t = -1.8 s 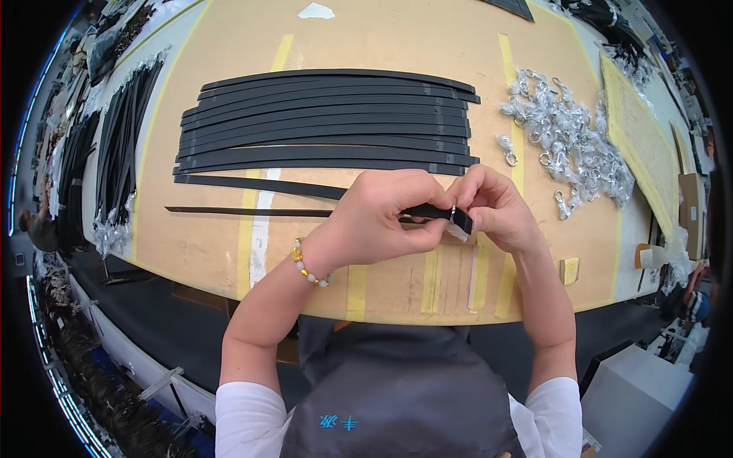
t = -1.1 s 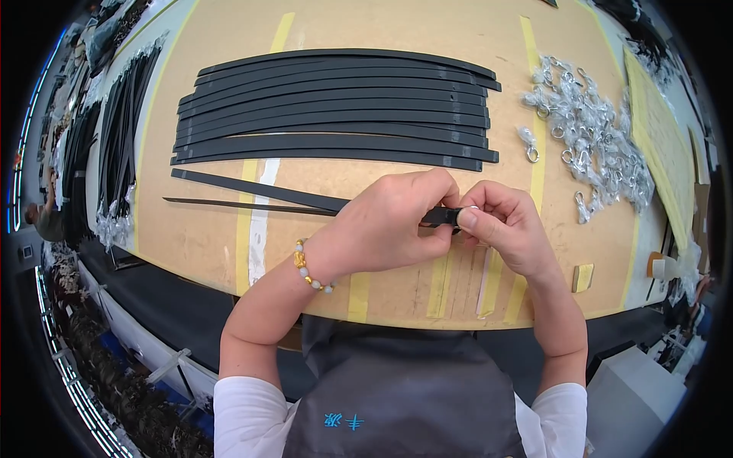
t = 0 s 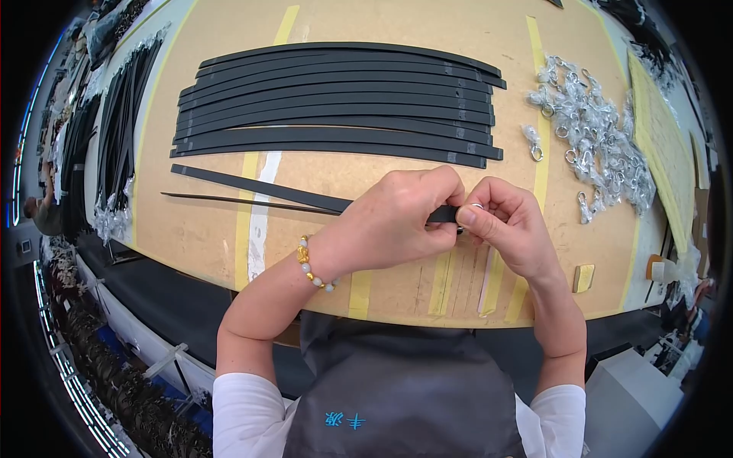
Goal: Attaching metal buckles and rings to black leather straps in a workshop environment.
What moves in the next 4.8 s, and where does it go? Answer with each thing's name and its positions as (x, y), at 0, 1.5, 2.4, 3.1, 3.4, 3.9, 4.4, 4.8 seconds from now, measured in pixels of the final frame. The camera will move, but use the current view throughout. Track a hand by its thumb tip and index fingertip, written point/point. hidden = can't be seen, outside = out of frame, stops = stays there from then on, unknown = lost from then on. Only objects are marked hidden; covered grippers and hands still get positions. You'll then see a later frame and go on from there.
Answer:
black leather strap: (328, 147) (328, 147) (327, 151) (326, 159) (327, 169) (330, 178) (327, 180) (329, 194)
plastic-wrapped metal snap hook: (472, 212) (480, 220) (494, 232) stops
plastic-wrapped metal snap hook: (533, 142) (533, 142) (526, 148) (518, 168) (513, 178) (484, 196) (490, 213) (494, 214)
left hand: (450, 222)/(451, 204) (452, 229)/(459, 218) (442, 178)/(440, 163) (443, 187)/(443, 177) (447, 173)/(458, 159) (463, 205)/(466, 183) (457, 221)/(470, 211) (456, 228)/(463, 206)
right hand: (463, 211)/(470, 220) (467, 221)/(463, 233) (521, 155)/(519, 149) (522, 165)/(521, 157) (523, 173)/(526, 168) (503, 192)/(498, 181) (489, 221)/(483, 198) (470, 218)/(472, 218)

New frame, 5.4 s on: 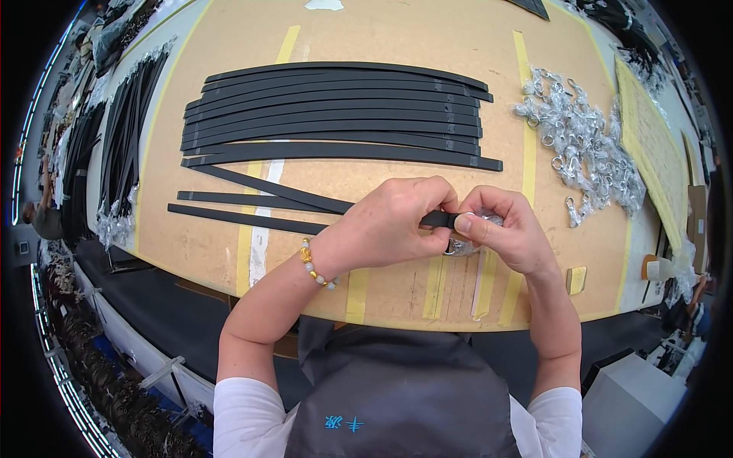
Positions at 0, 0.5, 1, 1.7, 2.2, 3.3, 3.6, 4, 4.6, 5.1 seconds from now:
black leather strap: (328, 204) (326, 203) (329, 206) (327, 203) (310, 186) stops
black leather strap: (339, 150) (339, 150) (339, 150) (339, 150) (339, 150) (328, 156) (333, 156) (336, 167) (326, 184) (329, 195)
plastic-wrapped metal snap hook: (486, 220) (484, 221) (477, 225) (471, 218) (465, 205) stops
plastic-wrapped metal snap hook: hidden hidden hidden (569, 170) (565, 167) (491, 217) (492, 215) (500, 193) (501, 197) (474, 214)
left hand: (441, 228)/(447, 209) (441, 228)/(446, 210) (438, 233)/(465, 206) (444, 225)/(431, 223) (448, 195)/(450, 167) (406, 169)/(413, 164) (440, 181)/(455, 157) (442, 186)/(447, 167) (452, 200)/(454, 179) (456, 219)/(462, 203)
right hand: (459, 221)/(462, 225) (456, 221)/(461, 227) (452, 222)/(461, 226) (453, 224)/(452, 222) (560, 179)/(571, 180) (495, 201)/(505, 184) (495, 222)/(503, 209) (498, 200)/(500, 194) (510, 197)/(508, 186) (489, 216)/(489, 199)

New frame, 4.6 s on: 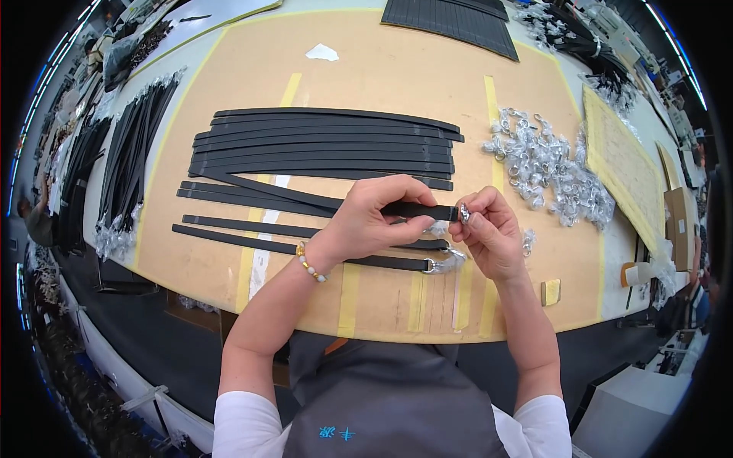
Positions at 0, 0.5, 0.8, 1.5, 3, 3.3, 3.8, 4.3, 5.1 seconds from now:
black leather strap: (328, 203) (329, 211) (326, 207) (325, 219) (323, 217) (321, 218) (320, 221) (307, 214) (307, 214)
black leather strap: (307, 200) (307, 200) (307, 200) (307, 200) (307, 200) (307, 200) (319, 200) (320, 199) (328, 206)
plastic-wrapped metal snap hook: (464, 214) (443, 229) (443, 240) (444, 245) (447, 248) (449, 245) (452, 243) stops
plastic-wrapped metal snap hook: (528, 242) (528, 242) (528, 242) (528, 242) (528, 242) (528, 242) (528, 242) (527, 248) (466, 224)
left hand: (426, 222)/(427, 204) (429, 235)/(433, 222) (427, 245)/(434, 235) (421, 256)/(427, 239) (414, 256)/(436, 236) (411, 252)/(435, 226) (402, 212)/(401, 200) (405, 202)/(405, 189) (425, 226)/(423, 208)
right hand: (474, 216)/(472, 207) (457, 232)/(457, 220) (456, 241)/(454, 229) (434, 252)/(432, 248) (430, 248)/(425, 242) (433, 254)/(433, 259) (420, 258)/(434, 261) (524, 232)/(536, 223) (464, 234)/(478, 230)

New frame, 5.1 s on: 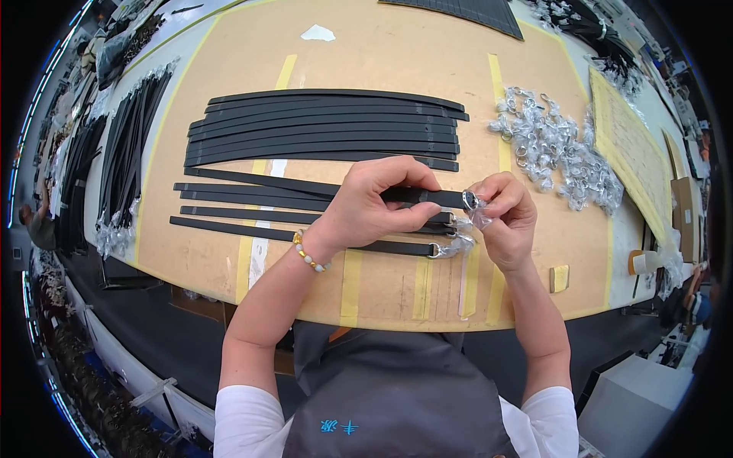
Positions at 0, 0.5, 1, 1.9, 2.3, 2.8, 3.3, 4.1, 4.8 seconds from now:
black leather strap: (325, 190) (328, 199) (327, 200) (321, 208) (320, 211) (320, 211) (322, 212) (317, 214) (318, 199)
plastic-wrapped metal snap hook: (476, 208) (455, 221) (451, 237) (456, 228) (458, 228) (460, 229) (460, 235) (453, 233) (458, 217)
left hand: (431, 210)/(429, 190) (437, 220)/(440, 198) (434, 236)/(439, 225) (427, 234)/(429, 219) (425, 234)/(428, 221) (425, 236)/(430, 222) (424, 241)/(450, 218) (428, 239)/(421, 239) (427, 180)/(423, 169)
right hand: (472, 218)/(487, 213) (458, 224)/(465, 213) (467, 233)/(456, 218) (442, 227)/(444, 231) (442, 228)/(444, 234) (438, 229)/(444, 235) (434, 229)/(433, 229) (435, 240)/(438, 238) (501, 176)/(504, 173)

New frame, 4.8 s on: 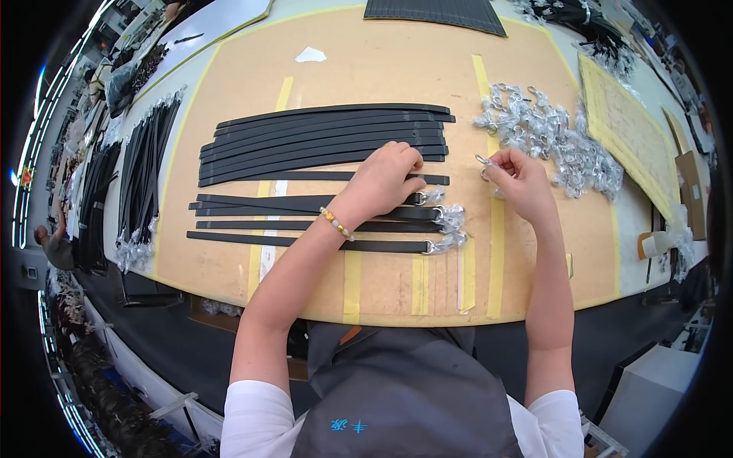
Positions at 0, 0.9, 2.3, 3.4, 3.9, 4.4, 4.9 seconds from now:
black leather strap: (325, 175) (332, 187) (334, 197) (335, 195) (330, 194) (331, 197) (323, 188)
plastic-wrapped metal snap hook: (487, 167) (459, 196) (454, 212) (459, 216) (453, 214) (444, 209) (454, 214)
left hand: (419, 180)/(414, 171) (421, 203)/(423, 185) (429, 221)/(429, 204) (427, 224)/(444, 199) (427, 224)/(427, 215) (428, 216)/(419, 217) (414, 160)/(408, 151)
right hand: (490, 170)/(494, 167) (469, 184)/(458, 185) (443, 212)/(441, 216) (434, 217)/(438, 218) (444, 219)/(446, 219) (438, 212)/(439, 209) (493, 176)/(493, 167)

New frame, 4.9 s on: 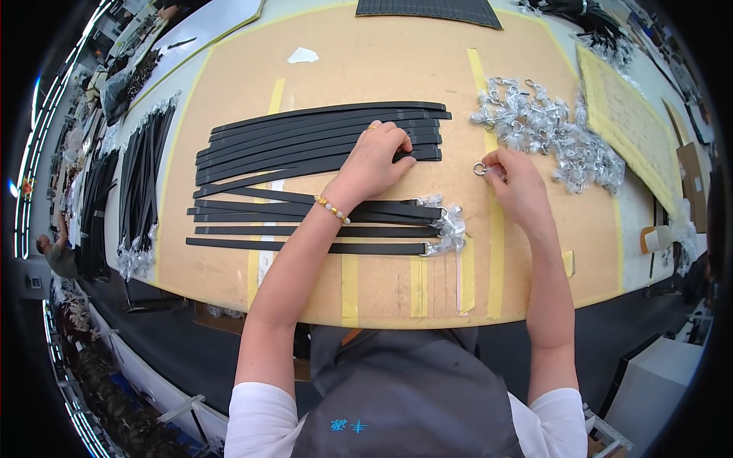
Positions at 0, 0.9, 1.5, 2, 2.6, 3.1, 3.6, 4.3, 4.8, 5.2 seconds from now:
black leather strap: (316, 167) (322, 193) (325, 196) (320, 205) stops
plastic-wrapped metal snap hook: (487, 169) (456, 179) (442, 212) (442, 209) (441, 211) (440, 212) (439, 211) (450, 216) (447, 204) (440, 216)
left hand: (410, 160)/(403, 150) (415, 195)/(417, 177) (430, 223)/(430, 208) (429, 225)/(431, 206) (427, 225)/(425, 209) (428, 227)/(426, 210) (426, 226)/(427, 211) (419, 229)/(443, 200) (411, 221)/(425, 195) (429, 227)/(413, 232)
right hand: (492, 174)/(491, 164) (462, 188)/(457, 170) (458, 213)/(451, 200) (439, 216)/(442, 218) (438, 215)/(443, 220) (436, 218)/(443, 221) (435, 218)/(442, 222) (429, 221)/(425, 216) (446, 207)/(444, 216) (437, 223)/(437, 226)

